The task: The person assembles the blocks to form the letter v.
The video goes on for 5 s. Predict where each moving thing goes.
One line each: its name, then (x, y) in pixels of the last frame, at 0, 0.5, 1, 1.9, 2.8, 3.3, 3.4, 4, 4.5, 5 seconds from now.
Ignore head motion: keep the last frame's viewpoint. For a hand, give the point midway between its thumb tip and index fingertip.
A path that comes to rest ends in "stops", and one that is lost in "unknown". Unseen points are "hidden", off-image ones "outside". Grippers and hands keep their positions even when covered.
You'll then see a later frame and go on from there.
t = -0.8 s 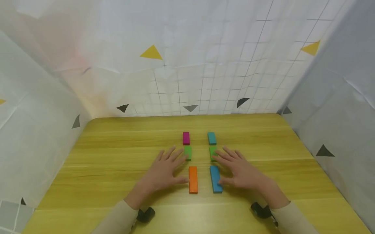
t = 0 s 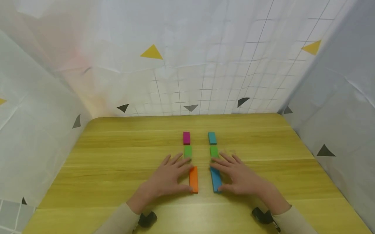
long blue block: (216, 179) (216, 179) (216, 179) (216, 179) (217, 178) (211, 177) (210, 176) stops

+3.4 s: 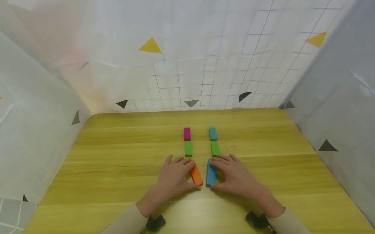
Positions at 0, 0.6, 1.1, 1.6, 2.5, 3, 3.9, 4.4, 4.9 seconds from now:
left hand: (202, 177) (202, 177) (202, 177) (201, 176) (205, 181) (211, 188) (213, 190) stops
right hand: (213, 175) (211, 175) (212, 176) (212, 174) (218, 163) (221, 154) (219, 147) (218, 151) (218, 151)

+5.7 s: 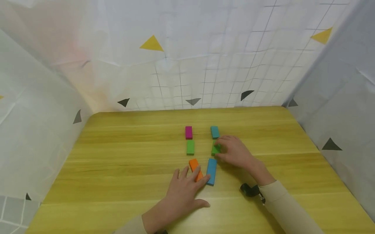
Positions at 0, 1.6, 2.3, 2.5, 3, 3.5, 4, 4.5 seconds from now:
right hand: (218, 151) (216, 154) (216, 155) (216, 155) (217, 154) (218, 146) (219, 140) (220, 136)

